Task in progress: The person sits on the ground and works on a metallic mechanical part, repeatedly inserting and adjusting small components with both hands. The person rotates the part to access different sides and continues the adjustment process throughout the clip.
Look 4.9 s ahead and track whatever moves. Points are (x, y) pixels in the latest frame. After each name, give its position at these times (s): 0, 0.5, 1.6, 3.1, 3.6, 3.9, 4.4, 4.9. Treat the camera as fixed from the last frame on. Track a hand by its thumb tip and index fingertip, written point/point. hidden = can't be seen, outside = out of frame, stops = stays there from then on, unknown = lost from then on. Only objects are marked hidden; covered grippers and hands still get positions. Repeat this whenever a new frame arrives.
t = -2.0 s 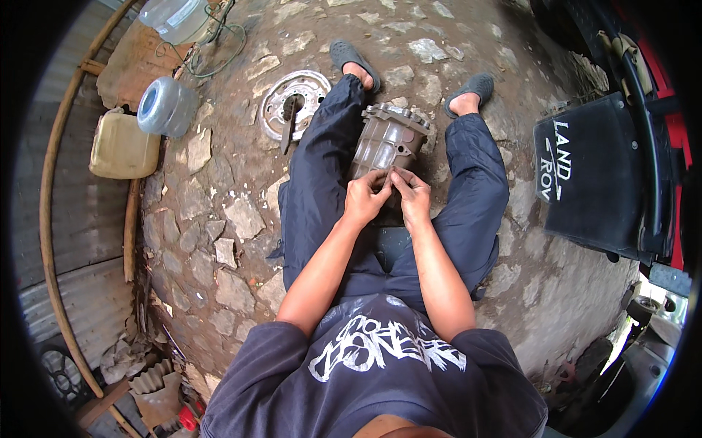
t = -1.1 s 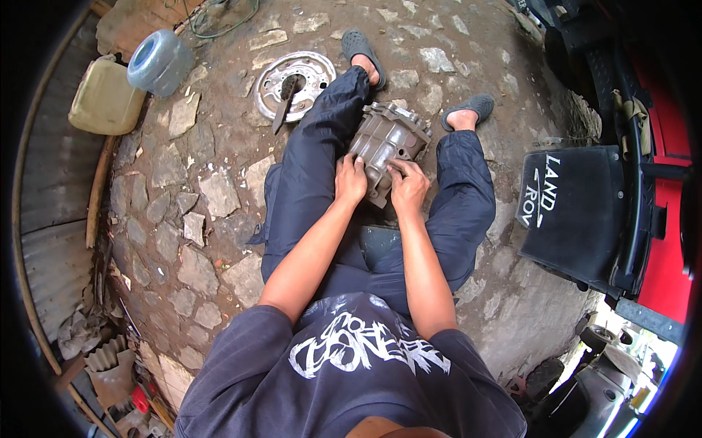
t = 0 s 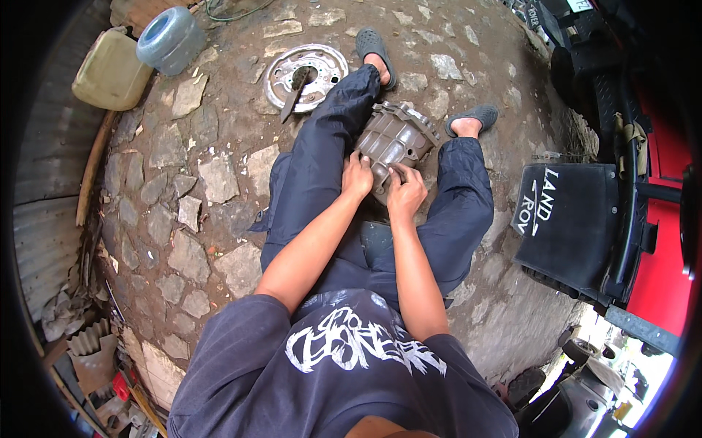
small piece of brown sandpaper: (396, 171) (394, 176) (392, 175) (391, 194) (405, 195) (391, 208) (385, 223) (396, 207)
left hand: (365, 155)/(356, 149) (364, 152)/(356, 150) (364, 153)/(358, 152) (360, 151)/(359, 153) (394, 201)/(391, 185) (387, 211)/(388, 197) (374, 217)/(379, 208) (362, 196)/(361, 187)
right hand: (393, 172)/(397, 166) (391, 174)/(394, 168) (390, 175)/(394, 169) (388, 192)/(392, 188) (402, 196)/(409, 187) (395, 209)/(398, 202) (393, 217)/(386, 211) (401, 201)/(401, 194)

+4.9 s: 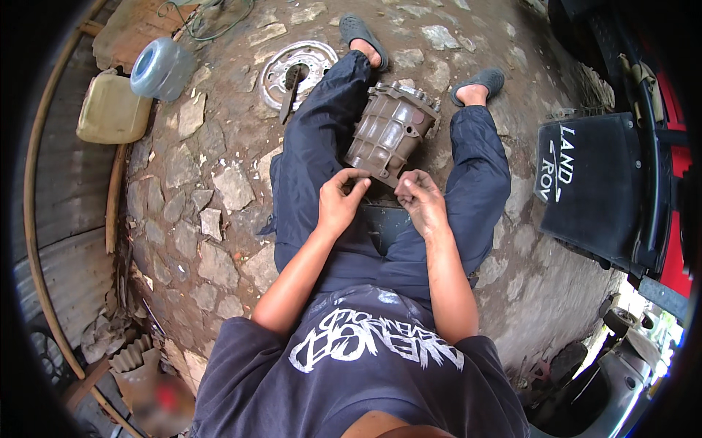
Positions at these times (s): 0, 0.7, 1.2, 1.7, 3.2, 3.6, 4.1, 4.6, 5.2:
small piece of brown sandpaper: (404, 188) (403, 171) (395, 177) (394, 178) (390, 179) (396, 176) (393, 174) (395, 169) (391, 172)
left hand: (366, 182)/(364, 173) (370, 150)/(369, 135) (368, 142)/(362, 137) (368, 142)/(360, 138) stops
right hand: (407, 182)/(407, 174) (397, 172)/(400, 168) (390, 175)/(392, 168) (391, 174)/(393, 169) (387, 179)/(388, 173) (391, 174)/(395, 169) (387, 174)/(392, 170) stops

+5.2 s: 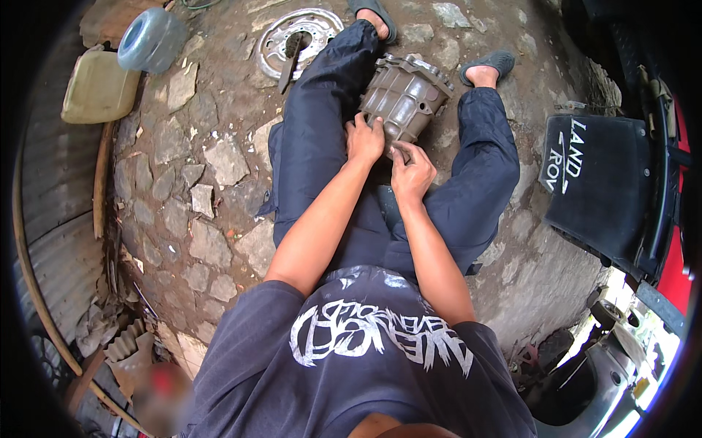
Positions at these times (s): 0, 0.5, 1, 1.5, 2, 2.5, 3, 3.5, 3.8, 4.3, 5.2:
small piece of brown sandpaper: (399, 150) (399, 150) (401, 150) (401, 151) (411, 157) (404, 153) (407, 151) (406, 150) (402, 148) (407, 133) (403, 139)
right hand: (396, 150)/(399, 144) (396, 149)/(399, 144) (394, 148)/(400, 146) (394, 150)/(401, 148) (403, 152)/(411, 152) (399, 148)/(407, 152) (399, 144)/(405, 148) (398, 144)/(403, 148) (396, 142)/(400, 149) (408, 128)/(414, 127) (399, 132)/(405, 132)

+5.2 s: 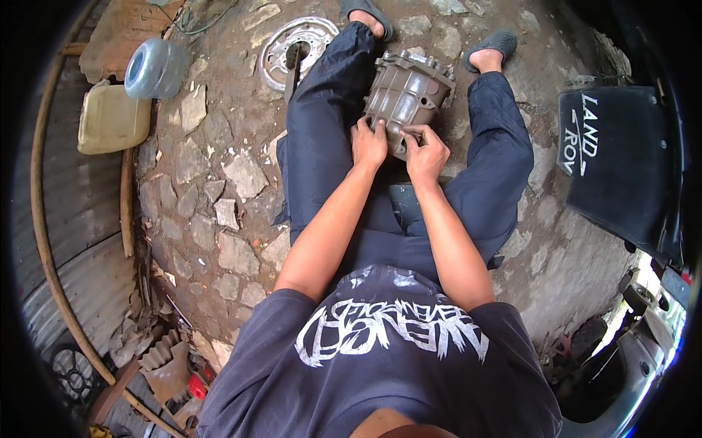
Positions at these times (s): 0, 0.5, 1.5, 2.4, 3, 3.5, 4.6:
small piece of brown sandpaper: (410, 134) (422, 107) (417, 145) (401, 145) (398, 143) (395, 151) (402, 88)
left hand: (382, 119)/(366, 115) (381, 117)/(366, 115) (400, 145)/(406, 142) (388, 143)/(394, 142) (390, 145)/(396, 138) (401, 156)/(398, 133) (404, 88)/(407, 83)
right hand: (406, 127)/(412, 126) (415, 109)/(422, 108) (411, 153)/(414, 135) (399, 145)/(399, 132) (406, 137)/(404, 130) (410, 148)/(400, 140) (460, 128)/(438, 121)

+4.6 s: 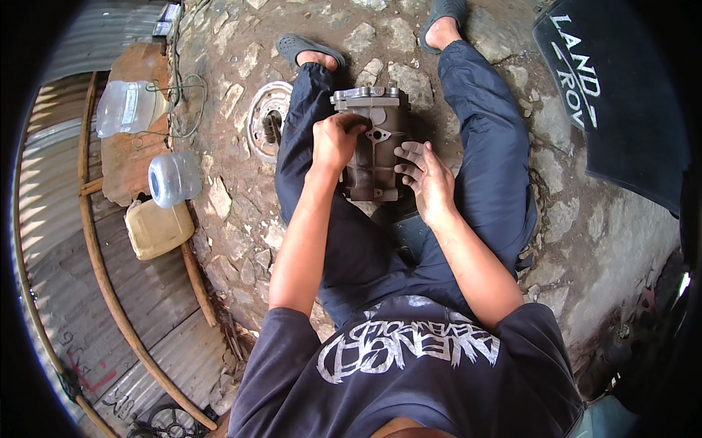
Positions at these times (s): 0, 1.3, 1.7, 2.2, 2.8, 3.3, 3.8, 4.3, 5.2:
left hand: (362, 127)/(362, 120) (345, 141)/(344, 134) (354, 128)/(354, 121) (354, 126)/(346, 126) (347, 131)/(345, 131) (355, 122)/(348, 128) (352, 125)/(343, 129) (350, 115)/(343, 122) (356, 121)/(348, 127)
right hand: (427, 144)/(405, 145) (405, 119)/(405, 117) (406, 117)/(407, 115) (406, 116)/(407, 115) (405, 117)/(407, 114) (405, 115)/(412, 110) (405, 115)/(426, 108) (405, 115)/(423, 110) (402, 116)/(407, 118)

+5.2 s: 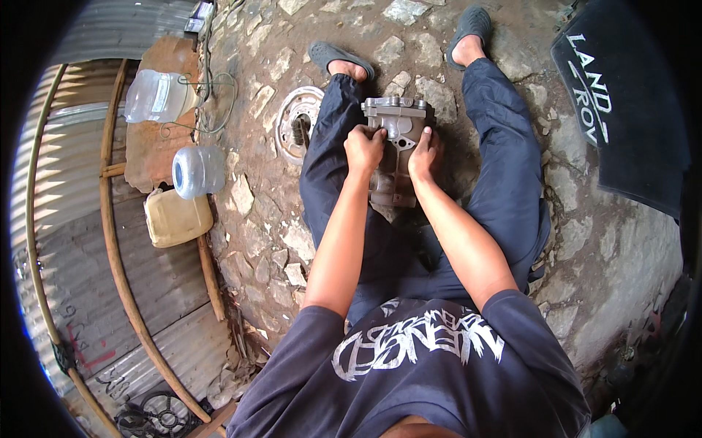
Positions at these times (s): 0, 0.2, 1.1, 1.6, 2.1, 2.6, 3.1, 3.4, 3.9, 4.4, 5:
left hand: (382, 129)/(373, 135) (378, 123)/(369, 127) (377, 122)/(369, 129) (377, 128)/(370, 133) (370, 128)/(366, 136) (374, 129)/(367, 136) (374, 129)/(367, 133) (373, 130)/(366, 135) (374, 121)/(367, 128) (376, 135)/(368, 141) (380, 186)/(378, 187)

